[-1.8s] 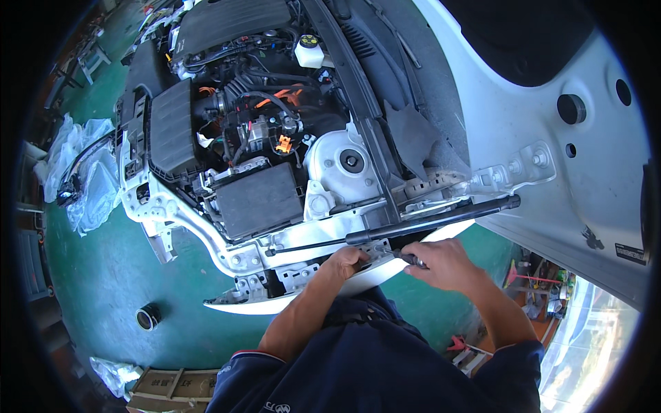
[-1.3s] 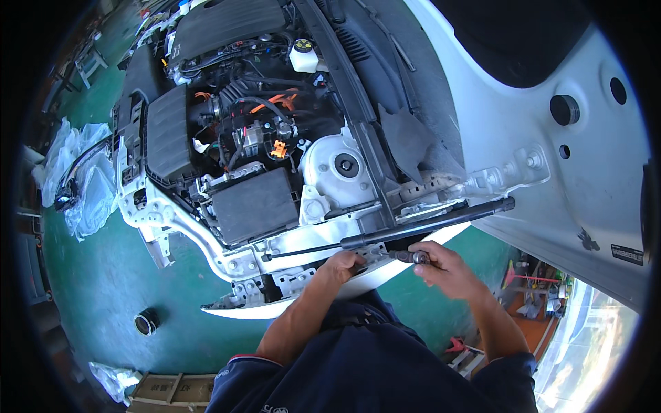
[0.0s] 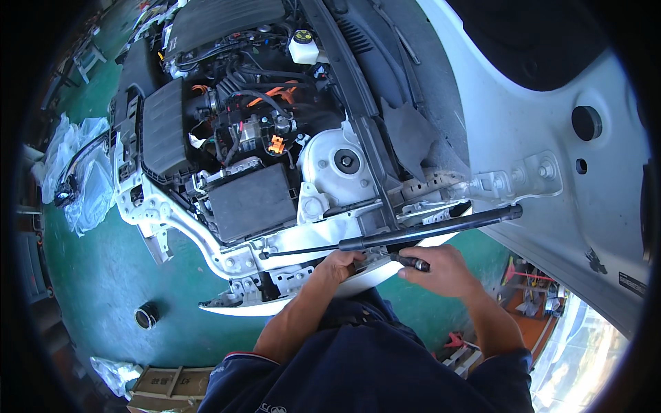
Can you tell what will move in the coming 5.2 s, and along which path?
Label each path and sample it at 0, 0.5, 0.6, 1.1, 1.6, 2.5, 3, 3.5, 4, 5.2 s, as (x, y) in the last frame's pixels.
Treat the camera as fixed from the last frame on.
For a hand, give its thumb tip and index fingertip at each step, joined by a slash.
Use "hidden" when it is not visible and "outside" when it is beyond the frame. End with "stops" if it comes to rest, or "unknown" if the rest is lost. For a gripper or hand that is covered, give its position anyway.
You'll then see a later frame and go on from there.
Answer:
ratchet wrench with socket extension: (417, 264) (432, 252) (432, 251) (432, 250) (433, 264) (434, 270) (457, 263) (450, 270) (423, 270) (413, 265)
left hand: (366, 257)/(368, 248) (365, 257)/(365, 247) (364, 255)/(365, 246) (363, 250)/(365, 244) (363, 249)/(364, 245) (365, 245)/(366, 243) stops
right hand: (403, 273)/(402, 253) (426, 256)/(428, 248) (424, 254)/(426, 247) (418, 251)/(421, 243) (423, 254)/(427, 255) (428, 261)/(430, 262) (458, 261)/(455, 260) (439, 276)/(443, 262) (414, 276)/(413, 260) (415, 281)/(407, 262)

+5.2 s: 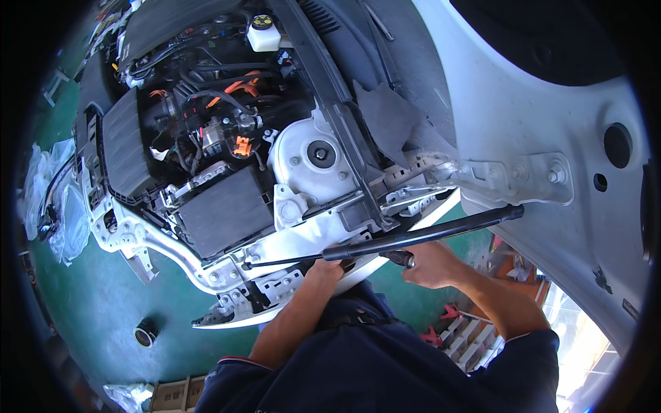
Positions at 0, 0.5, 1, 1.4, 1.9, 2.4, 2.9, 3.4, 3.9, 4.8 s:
ratchet wrench with socket extension: (403, 258) (395, 266) (402, 257) (400, 245) (398, 243) (420, 243) (427, 245) (429, 253) (424, 244) (425, 275)
left hand: (352, 234)/(353, 231) (350, 235)/(352, 231) (352, 243)/(353, 234) (348, 245)/(352, 233) (320, 267)/(315, 259) (431, 262)/(411, 231) (426, 231)/(418, 234) (430, 238)/(418, 248) (432, 238)/(418, 231) (391, 267)/(399, 253)
right hand: (407, 275)/(396, 255) (401, 276)/(391, 256) (403, 273)/(392, 250) (396, 260)/(390, 236) (394, 259)/(388, 232) (417, 253)/(413, 239) (431, 269)/(432, 267) (430, 280)/(432, 274) (428, 275)/(428, 266) (412, 286)/(418, 263)

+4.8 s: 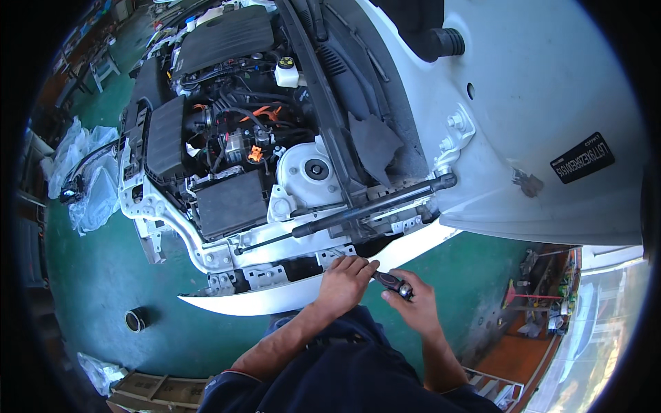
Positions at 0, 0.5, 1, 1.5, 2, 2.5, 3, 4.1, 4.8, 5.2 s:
ratchet wrench with socket extension: (400, 287) (409, 289) (479, 237) (464, 207) (468, 212) (464, 217) (463, 214) (452, 214) stops
left hand: (368, 277)/(375, 263) (372, 288)/(378, 270) (379, 267)/(379, 251) (373, 269)/(370, 257) (377, 257)/(376, 245) (376, 257)/(374, 246) (383, 254)/(380, 243) (403, 238)/(390, 226) stops
right hand: (384, 294)/(393, 273) (396, 295)/(402, 282) (473, 241)/(479, 232) (458, 215)/(462, 204) (458, 215)/(449, 212) (473, 220)/(452, 207) (463, 227)/(453, 217) (457, 227)/(456, 213) (461, 228)/(459, 218) (461, 220)/(459, 213)

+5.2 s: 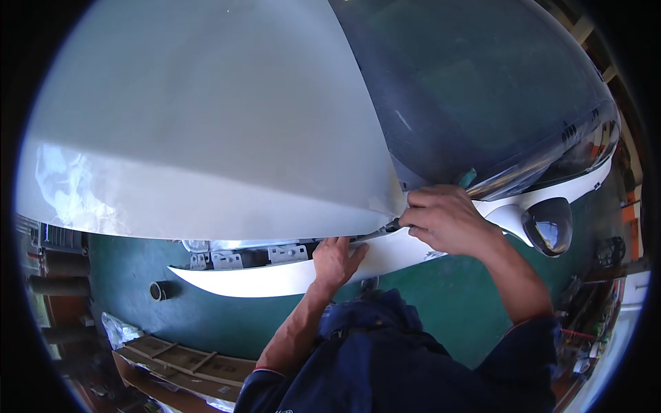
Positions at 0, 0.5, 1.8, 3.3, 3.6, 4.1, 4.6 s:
ratchet wrench with socket extension: (405, 221) (435, 214) (394, 260) stops
left hand: (364, 247)/(351, 230) (362, 249)/(350, 227) (372, 249)/(367, 234) (367, 250)/(361, 229) (378, 257)/(371, 225) stops
right hand: (416, 231)/(412, 222) (424, 228)/(429, 213) (391, 256)/(386, 224) stops

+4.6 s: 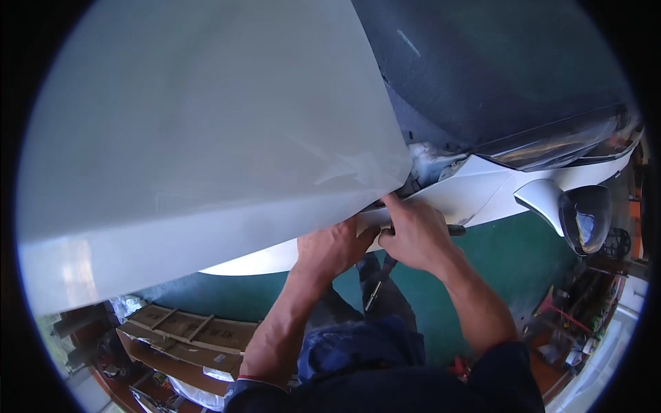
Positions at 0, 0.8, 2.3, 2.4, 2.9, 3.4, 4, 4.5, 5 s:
ratchet wrench with socket extension: (391, 234) (421, 249) (434, 208) (436, 218) (443, 205) (429, 220) (437, 204) (443, 197) (436, 199)
left hand: (371, 231)/(358, 192) (368, 239)/(363, 211) (371, 226)/(369, 200) stops
right hand: (390, 232)/(380, 190) (403, 247)/(401, 211) (406, 220)/(429, 189) (408, 231)/(427, 195) (455, 224)/(444, 182) (446, 232)/(428, 196) (429, 226)/(426, 184) (418, 223)/(443, 199) (410, 225)/(439, 217)

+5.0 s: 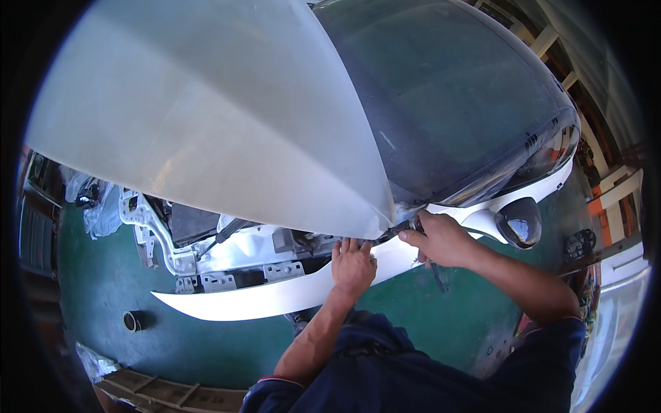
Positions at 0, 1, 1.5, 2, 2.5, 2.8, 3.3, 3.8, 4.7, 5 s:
ratchet wrench with socket extension: (416, 224) (408, 232) (405, 241) (407, 234) (409, 228) (415, 240) (443, 257) (443, 257) (430, 296) (418, 327)
left hand: (372, 259)/(368, 246) (371, 261)/(368, 244) (369, 260)/(367, 244) (371, 261)/(368, 243) (372, 258)/(368, 241) (354, 269)/(338, 247) (354, 267)/(342, 241) (335, 279)/(320, 260) (312, 276)/(302, 257) (310, 276)/(303, 260)
right hand: (406, 238)/(419, 236) (398, 253)/(398, 232) (415, 249)/(407, 234) (401, 252)/(402, 233) (401, 244)/(404, 221) (410, 253)/(407, 232) (431, 267)/(429, 246) (433, 268)/(430, 245) (415, 308)/(419, 282) (401, 335)/(408, 311)

